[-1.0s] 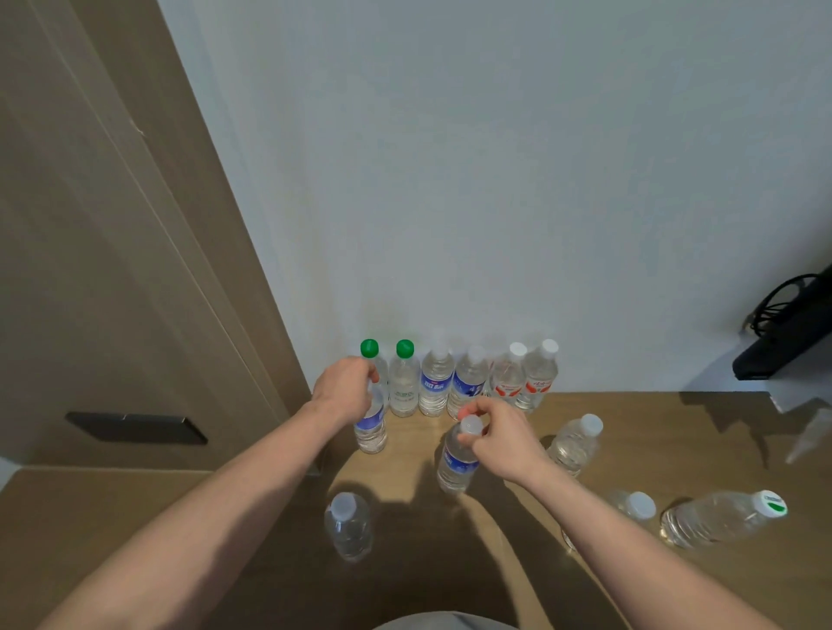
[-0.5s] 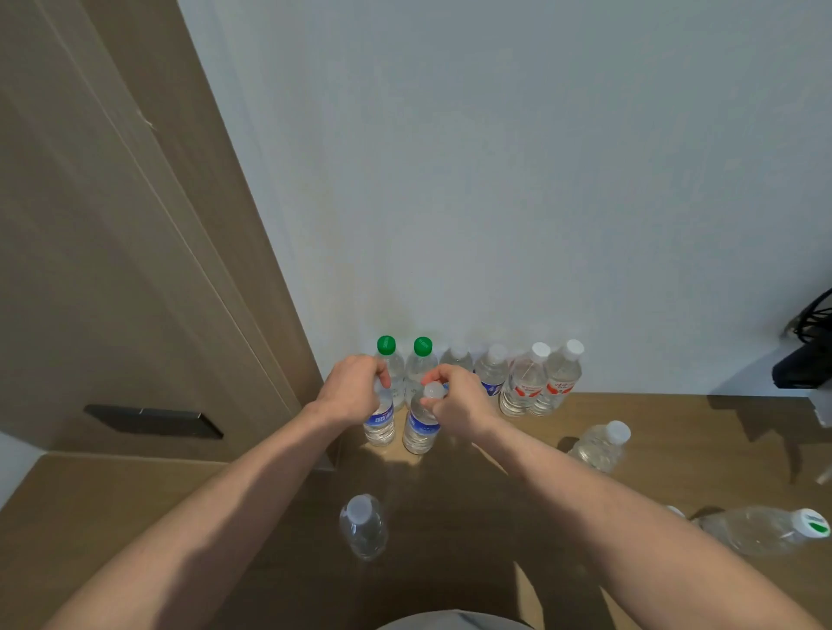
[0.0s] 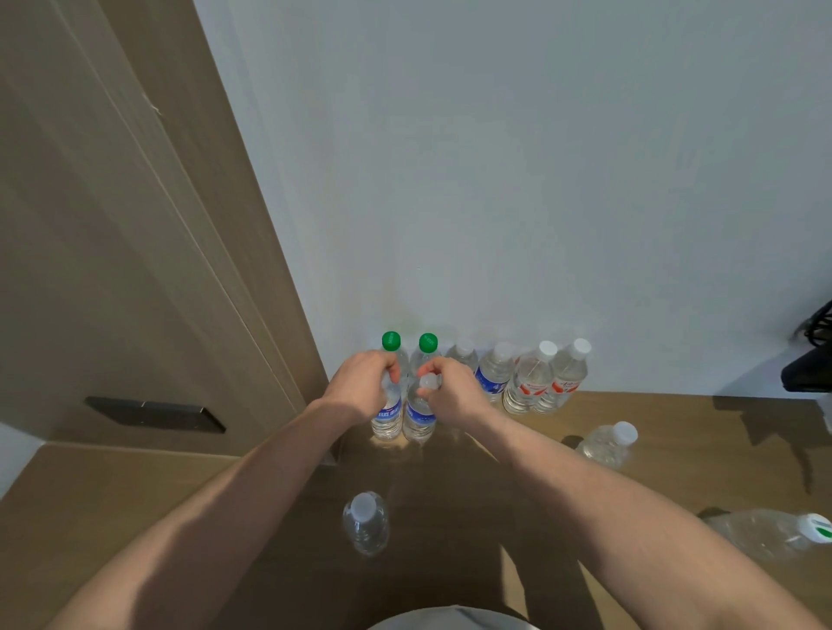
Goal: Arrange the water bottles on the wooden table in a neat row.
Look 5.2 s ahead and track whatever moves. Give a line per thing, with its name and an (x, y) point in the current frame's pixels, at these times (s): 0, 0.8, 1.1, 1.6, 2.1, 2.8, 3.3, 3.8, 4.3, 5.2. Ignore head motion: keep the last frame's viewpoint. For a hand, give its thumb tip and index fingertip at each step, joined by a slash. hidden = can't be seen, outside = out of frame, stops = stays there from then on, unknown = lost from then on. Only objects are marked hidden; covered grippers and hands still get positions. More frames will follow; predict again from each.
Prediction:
clear bottle with white cap: (367, 523) (367, 523) (367, 523) (367, 523) (407, 531) (486, 521) (497, 473) (466, 424) (455, 416) (454, 414)
clear bottle with white cap: (607, 446) (607, 446) (607, 446) (607, 446) (607, 446) (607, 446) (605, 463) (598, 459) (571, 439) (495, 414)
left hand: (370, 390)/(394, 380) (381, 387)/(392, 368) (380, 412)/(381, 380) (364, 521)/(397, 503) (437, 520)/(447, 503) (526, 500)/(512, 498) (537, 455)/(523, 444) (487, 401)/(483, 387) (458, 388)/(462, 376) (457, 386)/(460, 367)
right hand: (422, 386)/(421, 371) (422, 389)/(408, 388) (443, 417)/(425, 397) (543, 573)/(510, 546) (651, 572)/(634, 551) (693, 531)/(668, 501) (619, 453)/(600, 415) (611, 438)/(596, 419) (578, 417)/(574, 397) (497, 388)/(495, 371)

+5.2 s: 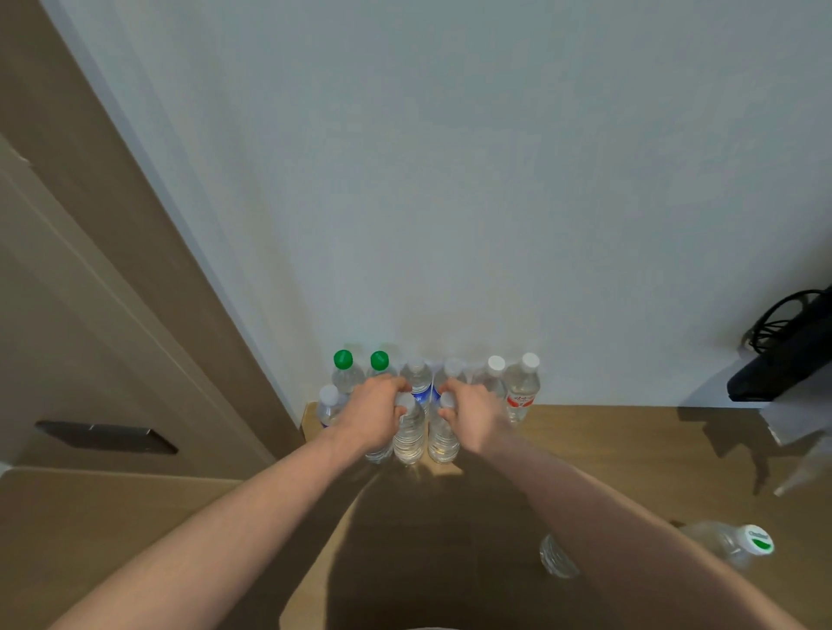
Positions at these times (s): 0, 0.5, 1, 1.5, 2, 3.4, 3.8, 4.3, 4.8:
clear bottle with white cap: (559, 556) (559, 556) (559, 556) (577, 541) (540, 498) (495, 435) (498, 432) (505, 432) (520, 441)
clear bottle with green-and-white cap: (722, 544) (722, 544) (722, 544) (722, 555) (703, 545) (562, 443) (535, 432) (536, 433) (541, 440)
left hand: (403, 404)/(408, 384) (466, 449)/(468, 422) (613, 533)/(613, 501) (605, 536)/(601, 510) (568, 478)/(547, 456) (508, 410)/(488, 397) (508, 411)/(493, 401) (513, 411)/(494, 384) (510, 462)/(516, 400)
right hand: (443, 404)/(444, 387) (538, 452)/(524, 424) (736, 528)/(714, 490) (722, 546)/(711, 526) (680, 518)/(686, 513) (557, 432)/(549, 417) (527, 416)/(520, 404) (532, 415)/(523, 394) (551, 442)/(529, 397)

